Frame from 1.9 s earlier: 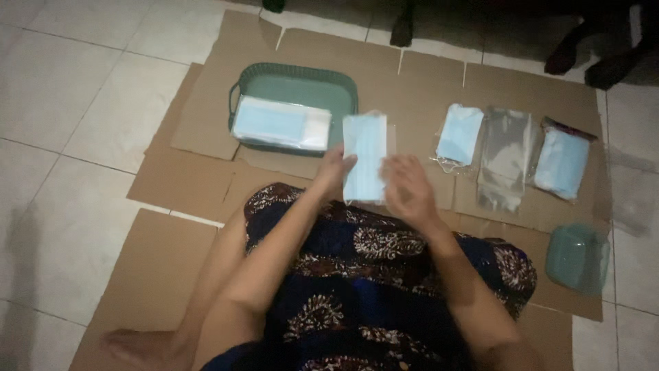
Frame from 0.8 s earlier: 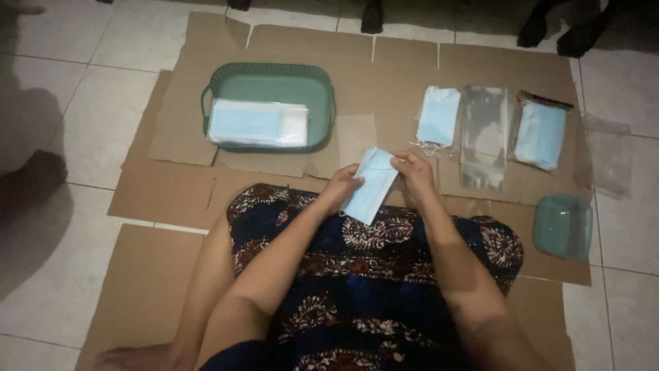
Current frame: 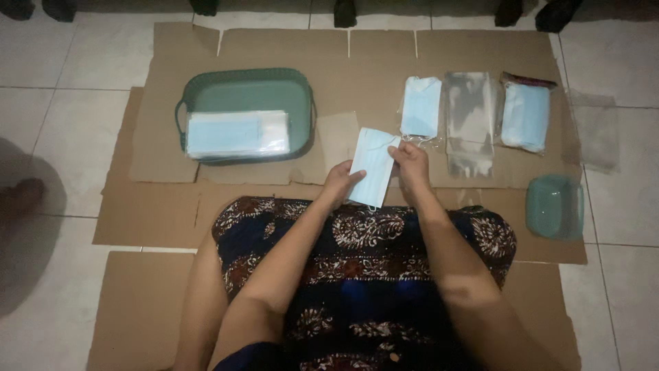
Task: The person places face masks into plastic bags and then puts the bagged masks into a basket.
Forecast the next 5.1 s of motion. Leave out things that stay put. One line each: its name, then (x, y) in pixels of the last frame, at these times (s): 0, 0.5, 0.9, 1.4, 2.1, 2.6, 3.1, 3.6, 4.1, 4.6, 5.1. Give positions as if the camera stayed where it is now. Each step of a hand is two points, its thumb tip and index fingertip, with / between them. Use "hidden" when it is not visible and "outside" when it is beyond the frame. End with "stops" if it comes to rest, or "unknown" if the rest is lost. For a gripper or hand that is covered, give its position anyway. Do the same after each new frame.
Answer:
light blue face mask: (373, 167) (372, 174) (381, 171) (371, 181) (400, 162) (406, 160) (386, 181) (386, 178) (386, 171) (388, 179) (377, 183)
clear plastic bag: (339, 143) (339, 143) (339, 143) (339, 143) (344, 150) (344, 148) (343, 151) (353, 156) (356, 155) (346, 162) (354, 157)
left hand: (367, 170)/(365, 166) (371, 159)/(366, 159) (357, 155)/(354, 152) (366, 158)/(364, 155) (347, 172)/(319, 150) (341, 153)/(341, 145) (337, 132)/(333, 121) (372, 146)/(367, 143) (366, 143)/(361, 142) (340, 132)/(339, 129) (356, 138)/(356, 138)
right hand: (388, 147)/(391, 151) (384, 156)/(385, 148) (390, 153)/(391, 150) (377, 155)/(379, 152) (412, 142)/(414, 139) (421, 139)/(423, 136) (386, 157)/(389, 153) (392, 152)/(393, 150) (389, 149)/(391, 148) (390, 154)/(394, 155) (374, 157)/(378, 158)

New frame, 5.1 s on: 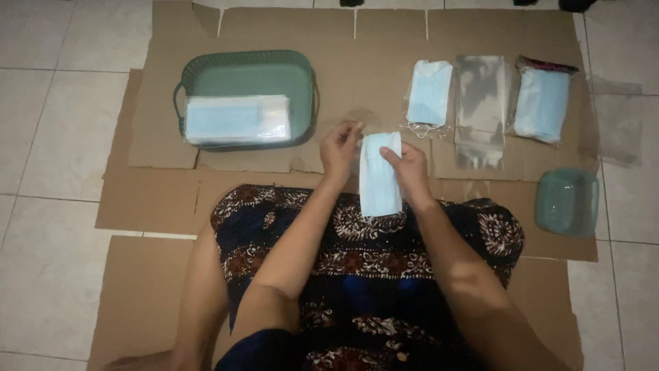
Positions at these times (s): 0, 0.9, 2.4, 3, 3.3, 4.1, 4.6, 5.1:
light blue face mask: (380, 174) (382, 171) (385, 161) (381, 153) (378, 150) (375, 150) (361, 135) (361, 133)
clear plastic bag: (356, 147) (358, 147) (358, 125) (368, 130) (375, 138) (349, 107) (352, 122) (351, 116)
left hand: (359, 126)/(360, 126) (360, 128)/(360, 127) (361, 128)/(304, 107) (348, 123)/(307, 103) (362, 128)/(316, 97) (368, 128)/(302, 99) (342, 123)/(286, 104) (356, 126)/(302, 105)
right hand: (377, 147)/(382, 147) (386, 145)/(388, 143) (393, 158)/(396, 160) (391, 150)/(393, 155) (393, 146)/(392, 149) (390, 142)/(390, 145) (393, 153)/(396, 152) (383, 156)/(384, 145)

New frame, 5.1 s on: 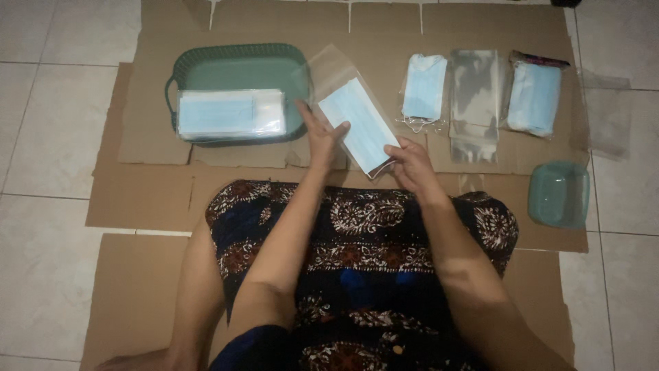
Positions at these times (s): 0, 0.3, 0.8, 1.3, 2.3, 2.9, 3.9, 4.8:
light blue face mask: (358, 125) (362, 127) (354, 118) (357, 117) (349, 134) stops
clear plastic bag: (348, 107) (351, 112) (343, 101) (348, 98) (345, 125) stops
left hand: (353, 118)/(299, 97) (340, 103)/(313, 86) (332, 107)/(308, 88) (343, 104)/(314, 82) (340, 135)/(327, 110) (356, 169)/(359, 154) (357, 160)/(359, 157) (353, 160)/(358, 153)
right hand: (381, 147)/(382, 137) (383, 143)/(386, 139) (391, 145)/(387, 141) (379, 138)/(383, 136) (369, 164)/(373, 166) (374, 168)/(372, 161) (373, 147)/(377, 145) (366, 156)/(371, 150)

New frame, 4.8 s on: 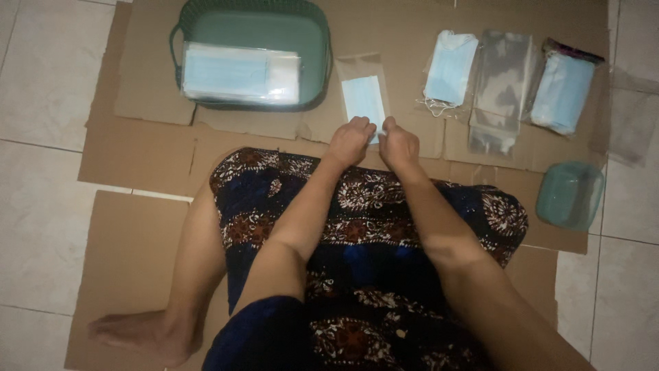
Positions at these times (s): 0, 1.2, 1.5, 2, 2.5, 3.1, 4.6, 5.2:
light blue face mask: (364, 106) (362, 105) (365, 100) (356, 89) (374, 94) (381, 93) (386, 89) (375, 88)
clear plastic bag: (362, 99) (361, 95) (360, 92) (348, 80) (368, 84) (378, 84) (384, 81) (375, 88)
left hand: (365, 138)/(371, 131) (346, 123)/(343, 105) (374, 101)/(344, 105) (369, 92)/(354, 89) (389, 99)/(374, 92) (397, 106)/(380, 93) (355, 78)/(361, 81) (353, 75)/(351, 61)
right hand: (380, 136)/(385, 130) (386, 132)/(388, 125) (396, 128)/(399, 120) (392, 126)/(397, 116) (391, 120)/(403, 122) (404, 121)/(408, 118) (381, 126)/(389, 125) (391, 124)/(399, 128)

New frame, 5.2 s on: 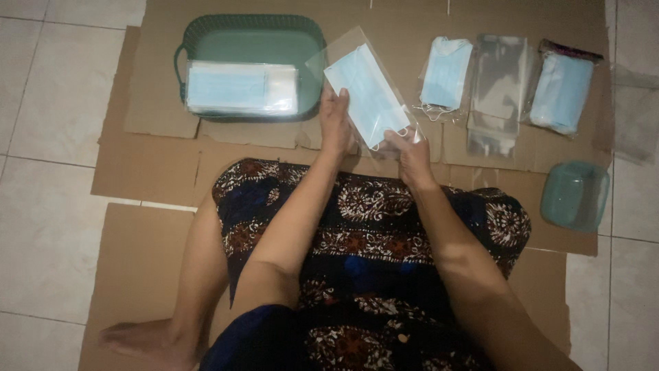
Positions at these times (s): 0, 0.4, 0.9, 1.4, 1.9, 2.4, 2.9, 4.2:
clear plastic bag: (367, 96) (369, 99) (370, 106) (378, 106) (380, 107) stops
left hand: (344, 84)/(342, 70) (346, 82)/(347, 71) (335, 87)/(340, 82) (341, 79)/(350, 79) (352, 85)/(360, 85) (343, 84)/(354, 81) (352, 97)/(351, 89) (357, 106)/(350, 93)
right hand: (383, 129)/(392, 133) (387, 123)/(395, 128) (388, 130)/(398, 115) (384, 128)/(395, 128) (392, 120)/(402, 122) (397, 129)/(410, 123) (390, 128)/(402, 127) (406, 121)/(411, 125)

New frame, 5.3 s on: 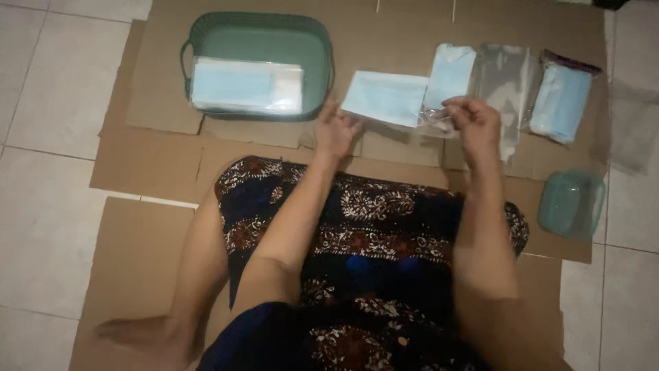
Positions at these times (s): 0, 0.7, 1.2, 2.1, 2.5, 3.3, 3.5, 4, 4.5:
light blue face mask: (385, 98) (408, 150) (414, 166) (406, 199) (399, 174) (388, 144) (382, 145) (382, 142) (380, 150)
clear plastic bag: (399, 101) (416, 133) (421, 149) (413, 181) (403, 158) (392, 138) (385, 140) (386, 137) (384, 142)
left hand: (336, 102)/(340, 98) (403, 122)/(397, 121) (410, 130)/(424, 110) (397, 155)/(412, 143) (391, 137)/(407, 121) (391, 113)/(403, 94) (386, 109)/(400, 89) (385, 111)/(398, 93) (380, 108)/(399, 90)
right hand: (447, 110)/(443, 101) (462, 71)/(464, 65) (467, 76)/(479, 70) (457, 121)/(469, 114) (436, 100)/(436, 103) (407, 108)/(414, 112) (390, 95)/(399, 105) (387, 99)/(400, 85) (371, 101)/(402, 67)

